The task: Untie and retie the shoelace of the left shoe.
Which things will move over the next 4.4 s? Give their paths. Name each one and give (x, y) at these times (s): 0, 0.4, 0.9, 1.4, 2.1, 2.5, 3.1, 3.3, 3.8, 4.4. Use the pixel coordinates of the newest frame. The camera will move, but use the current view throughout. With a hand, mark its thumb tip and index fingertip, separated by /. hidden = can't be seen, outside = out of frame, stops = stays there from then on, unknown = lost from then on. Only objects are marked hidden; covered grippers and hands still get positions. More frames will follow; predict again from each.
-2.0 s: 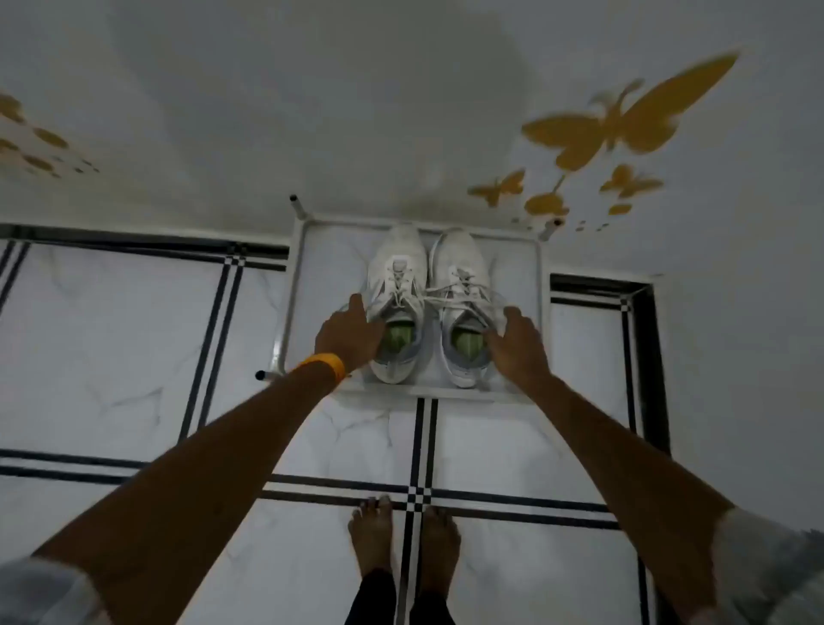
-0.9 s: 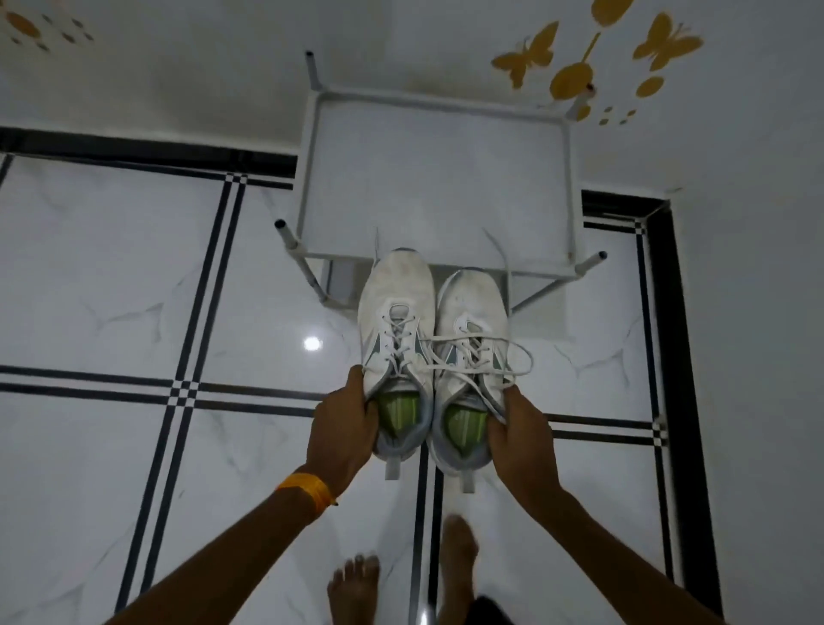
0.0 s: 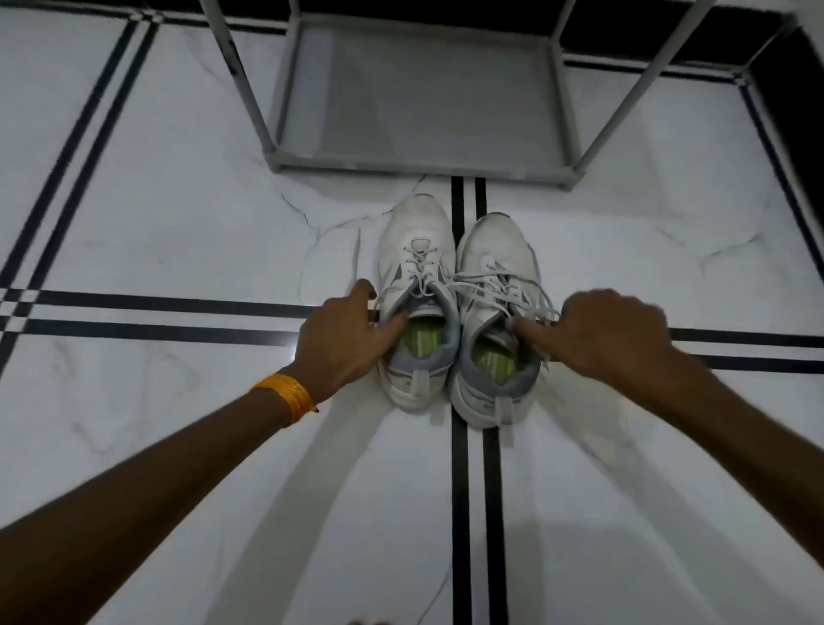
white sneaker with green insole: (417, 299) (419, 313) (418, 315) (421, 324) (424, 336) (423, 347) (424, 335) (424, 336) (427, 343) (418, 312)
white sneaker with green insole: (496, 320) (508, 353) stops
left hand: (405, 308)/(376, 303) (394, 275)/(391, 285) (420, 309)/(389, 303) (389, 263)/(362, 287) (466, 182)/(446, 195) (443, 193)/(438, 184) (497, 179)/(475, 165) (485, 199)/(473, 223) (464, 111)/(467, 174) (298, 272)/(287, 264)
right hand: (511, 319)/(575, 338) (444, 298)/(440, 288) (429, 311)/(460, 310) (460, 293)/(494, 300) (502, 160)/(501, 65) (528, 44)/(537, 108) (528, 74)/(528, 79) (491, 132)/(495, 146) (465, 168)/(476, 170) (573, 280)/(592, 282)

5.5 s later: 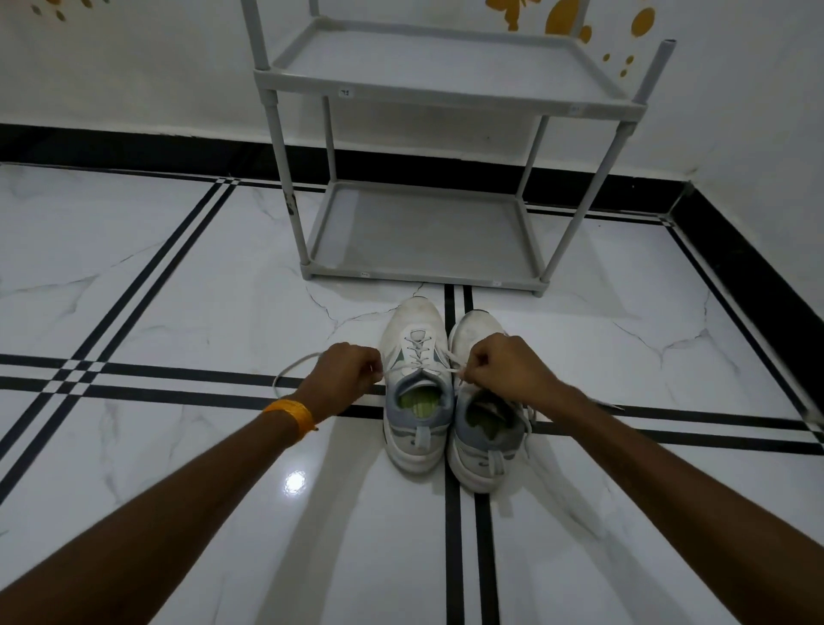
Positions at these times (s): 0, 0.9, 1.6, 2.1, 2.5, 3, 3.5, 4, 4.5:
left hand: (377, 370)/(375, 372) (414, 332)/(420, 326) (431, 336)/(427, 332) (435, 338)/(424, 331) (436, 338)/(425, 336) (427, 344)/(426, 342) (426, 350)/(420, 352) (399, 355)/(392, 356) (394, 342)/(387, 348)
right hand: (460, 371)/(472, 383) (420, 336)/(427, 334) (431, 344)/(437, 338) (431, 339)/(439, 333) (429, 355)/(434, 337) (439, 347)/(432, 344) (427, 352)/(428, 340) (468, 369)/(478, 377) (466, 363)/(473, 376)

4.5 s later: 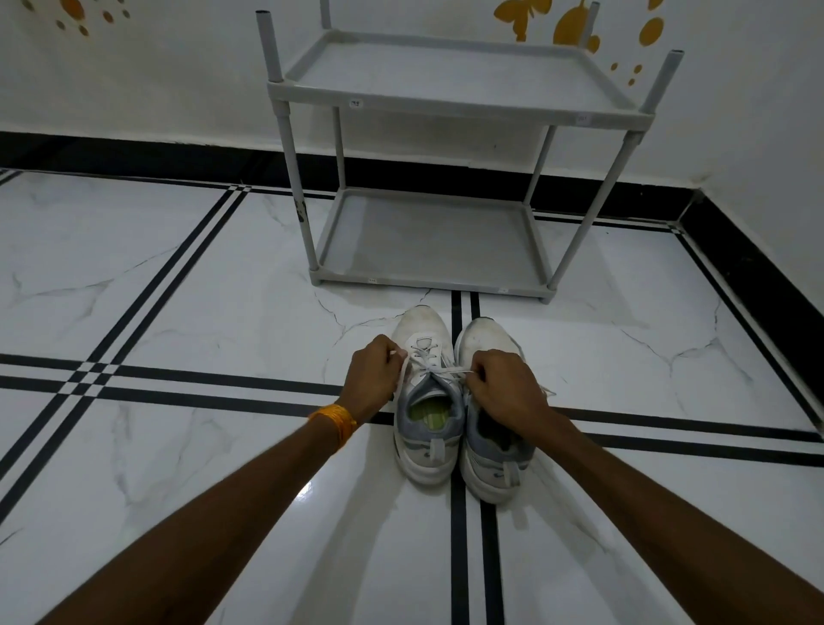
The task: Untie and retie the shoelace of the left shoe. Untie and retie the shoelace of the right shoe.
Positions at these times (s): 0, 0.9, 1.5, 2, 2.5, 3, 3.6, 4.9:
white sneaker with green insole: (426, 392) (428, 392) (420, 390) (417, 397) (418, 398) (413, 403) (394, 406) (429, 416)
left hand: (401, 348)/(393, 354) (391, 362)/(393, 366) (365, 370)/(367, 378) (370, 365)/(369, 356) (400, 395)/(408, 361) (374, 387)/(379, 373) (367, 380)/(366, 335) (414, 340)/(397, 300)
right hand: (473, 370)/(479, 383) (471, 364)/(479, 383) (486, 407)/(495, 394) (465, 365)/(472, 341) (450, 388)/(450, 384) (459, 400)/(454, 383) (453, 372)/(451, 348) (518, 394)/(528, 397)

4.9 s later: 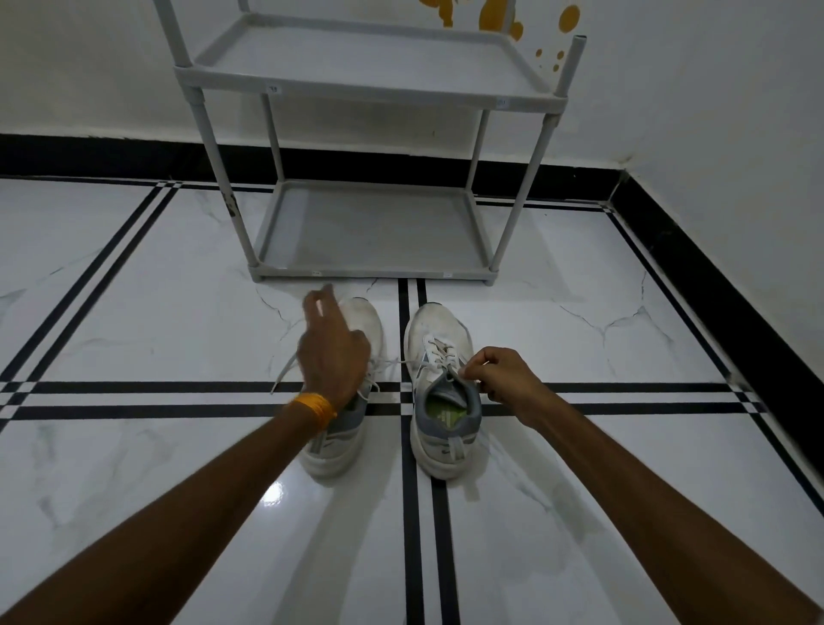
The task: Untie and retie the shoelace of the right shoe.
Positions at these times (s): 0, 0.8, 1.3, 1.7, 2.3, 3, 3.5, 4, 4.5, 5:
left hand: (355, 329)/(336, 290) (443, 378)/(415, 370) (444, 380)/(417, 372) (434, 322)/(395, 339) (461, 293)/(447, 309) (445, 277)/(443, 240) (459, 301)/(454, 309) (388, 298)/(385, 281) (384, 344)/(388, 328) (403, 376)/(415, 354)
right hand: (460, 373)/(469, 374) (452, 378)/(484, 383) (451, 383)/(479, 391) (471, 337)/(508, 353) (463, 313)/(454, 279) (483, 185)/(469, 203) (463, 285)/(463, 292) (510, 306)/(514, 315) (501, 367)/(503, 358) (468, 377)/(469, 378)

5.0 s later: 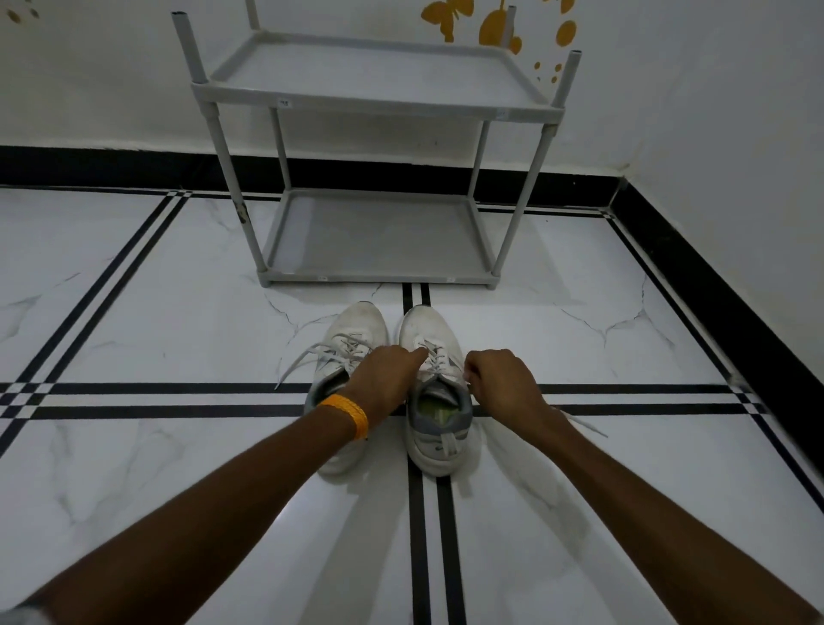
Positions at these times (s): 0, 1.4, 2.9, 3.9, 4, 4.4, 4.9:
left hand: (408, 376)/(420, 356) (430, 337)/(435, 339) (443, 350)/(438, 335) (440, 349)/(430, 352) (440, 353)/(430, 356) (444, 354)/(443, 350) (438, 344)/(435, 357)
right hand: (471, 378)/(472, 379) (448, 343)/(438, 337) (446, 359)/(437, 348) (442, 355)/(439, 349) (441, 365)/(438, 354) (442, 371)/(446, 361) (437, 360)/(444, 345)

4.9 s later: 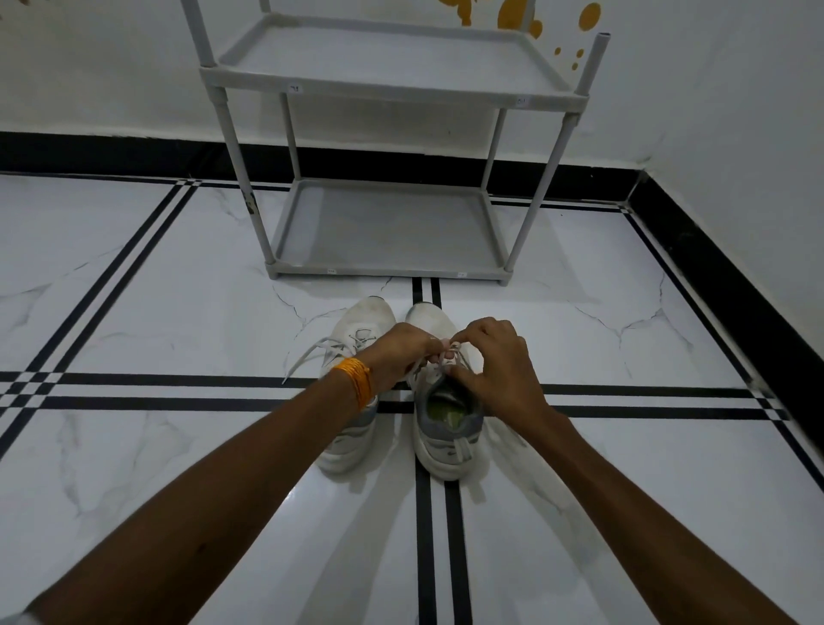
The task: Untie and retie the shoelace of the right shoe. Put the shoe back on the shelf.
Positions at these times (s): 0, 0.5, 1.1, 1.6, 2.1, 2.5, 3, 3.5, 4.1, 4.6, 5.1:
white sneaker with green insole: (352, 380) (352, 380) (352, 380) (352, 380) (352, 380) (352, 380) (352, 380) (352, 380) (344, 386) (355, 286) outside
white sneaker with green insole: (443, 389) (441, 387) (443, 389) (441, 386) (438, 385) (437, 388) (435, 389) (437, 390) (427, 386) (437, 325) outside
left hand: (449, 342)/(446, 355) (406, 342)/(394, 361) (411, 347)/(414, 339) (404, 341)/(400, 340) (376, 344)/(376, 336) (427, 356)/(445, 335) (421, 379)/(426, 364) (417, 382)/(424, 367) (331, 393)/(326, 368) (340, 349)/(334, 322) outside
right hand: (448, 358)/(455, 343) (499, 368)/(509, 377) (485, 389)/(495, 405) (485, 391)/(495, 406) (493, 403)/(496, 415) (453, 381)/(457, 358) (462, 385)/(465, 380) (466, 396)/(472, 392) (442, 395)/(454, 392) (467, 345)/(463, 332) outside

